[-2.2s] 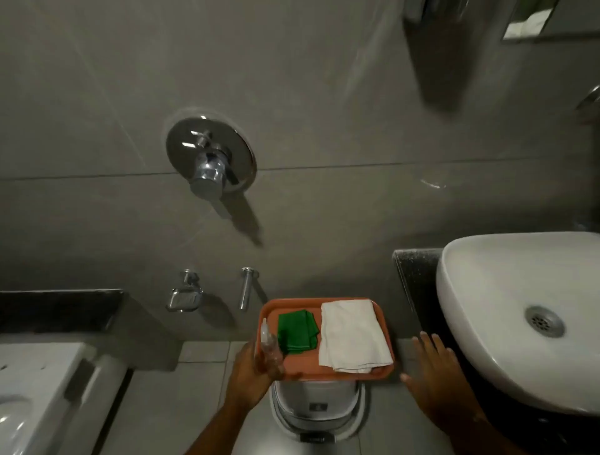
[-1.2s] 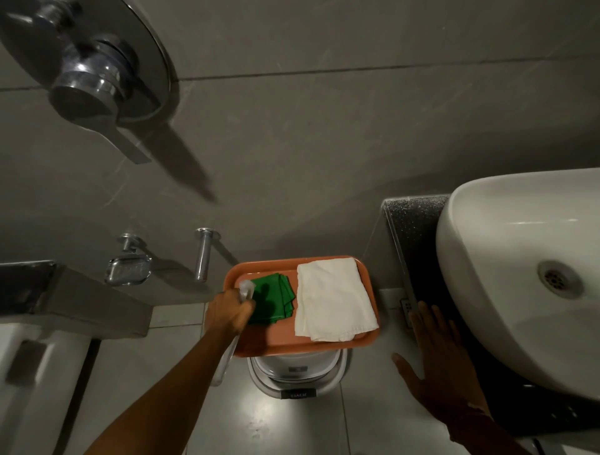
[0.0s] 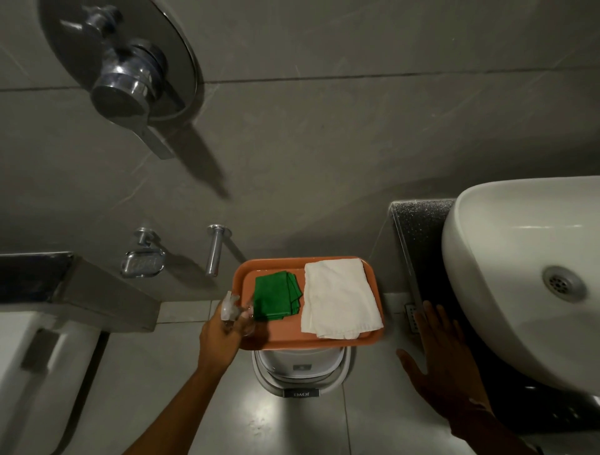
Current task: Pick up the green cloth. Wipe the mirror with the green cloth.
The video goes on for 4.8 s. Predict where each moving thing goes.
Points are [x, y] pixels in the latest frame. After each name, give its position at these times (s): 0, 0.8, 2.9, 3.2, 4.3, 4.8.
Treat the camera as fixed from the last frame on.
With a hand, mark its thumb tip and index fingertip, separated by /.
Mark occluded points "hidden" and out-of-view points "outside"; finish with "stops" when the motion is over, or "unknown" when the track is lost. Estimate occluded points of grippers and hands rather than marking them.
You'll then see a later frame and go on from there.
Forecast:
left hand: [253, 311]/[242, 301] [271, 292]/[266, 288] unknown
right hand: [399, 344]/[422, 311] [289, 290]/[293, 279] unknown

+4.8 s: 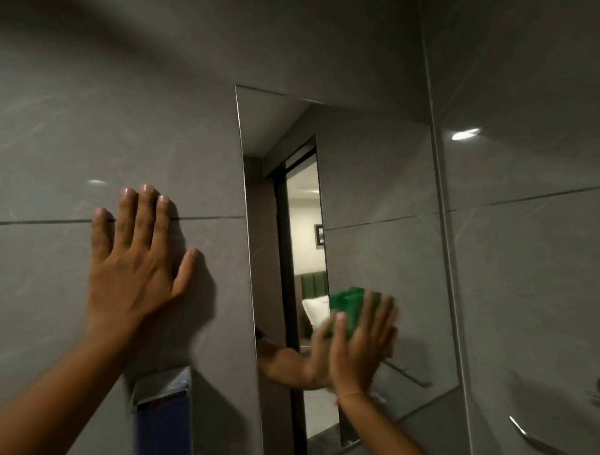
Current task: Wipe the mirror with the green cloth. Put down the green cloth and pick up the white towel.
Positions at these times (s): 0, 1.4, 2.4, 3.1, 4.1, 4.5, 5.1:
green cloth: [354, 311] [246, 264] [251, 274] [279, 287] [261, 294] [259, 303] outside
left hand: [193, 251]/[157, 195] [190, 265]/[157, 220] [193, 258]/[159, 203] [191, 255]/[154, 203] [248, 302]/[227, 288] [248, 316]/[234, 309] outside
right hand: [341, 313]/[371, 288] [234, 296]/[214, 253] [223, 312]/[216, 265] [256, 309]/[253, 264] [242, 315]/[280, 270] [254, 338]/[285, 269] outside

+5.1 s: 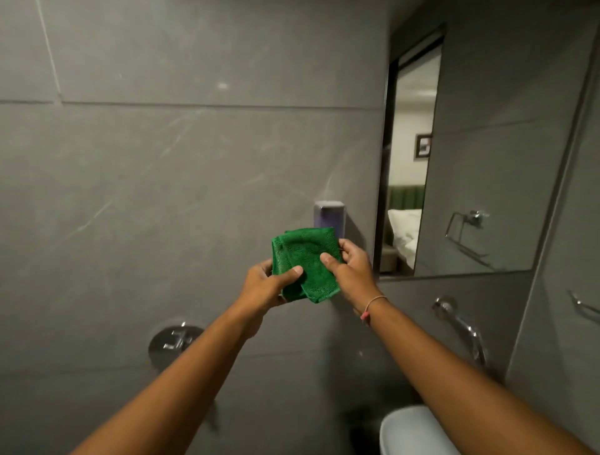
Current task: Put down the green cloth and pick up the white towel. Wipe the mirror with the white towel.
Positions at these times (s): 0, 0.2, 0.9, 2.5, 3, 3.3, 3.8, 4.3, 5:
green cloth: [307, 264] [292, 337] outside outside hidden hidden hidden hidden hidden
white towel: hidden outside outside [332, 452] [422, 319] [420, 249] [417, 141] [554, 64] [427, 191]
left hand: [301, 276]/[299, 267] [282, 364]/[279, 345] outside unknown
right hand: [321, 263]/[320, 251] [303, 342]/[303, 333] outside outside [522, 299]/[516, 286] unknown

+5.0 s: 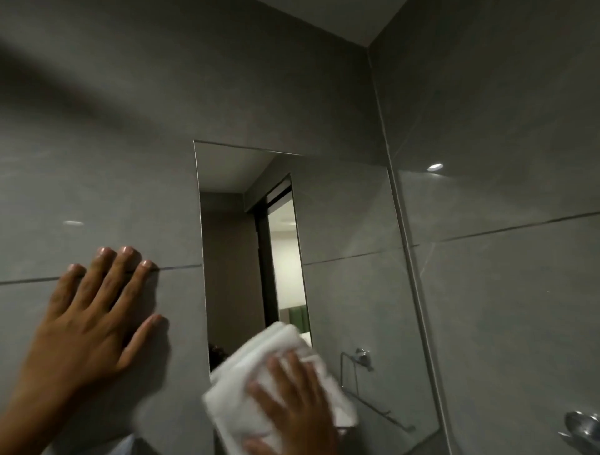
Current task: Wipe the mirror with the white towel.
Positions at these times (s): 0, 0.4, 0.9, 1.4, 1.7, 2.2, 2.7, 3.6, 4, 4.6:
white towel: [277, 392] [389, 350] [220, 243] [371, 281] [306, 382] [249, 240] [384, 359] [304, 230] [223, 271] [159, 385]
left hand: [155, 323]/[141, 267] [155, 324]/[141, 267] [154, 321]/[143, 265] [153, 323]/[138, 266] [155, 322]/[141, 264] [154, 321]/[139, 264] [154, 322]/[140, 263] [164, 311]/[142, 261] [196, 269]/[168, 268] [94, 398]/[85, 385]
right hand: [254, 425]/[261, 369] [360, 327]/[390, 302] [175, 265]/[159, 220] [343, 275]/[359, 246] [256, 389]/[276, 336] [206, 256]/[223, 213] [358, 327]/[383, 303] [268, 206]/[292, 181] [196, 255]/[214, 204] [170, 377]/[213, 353]

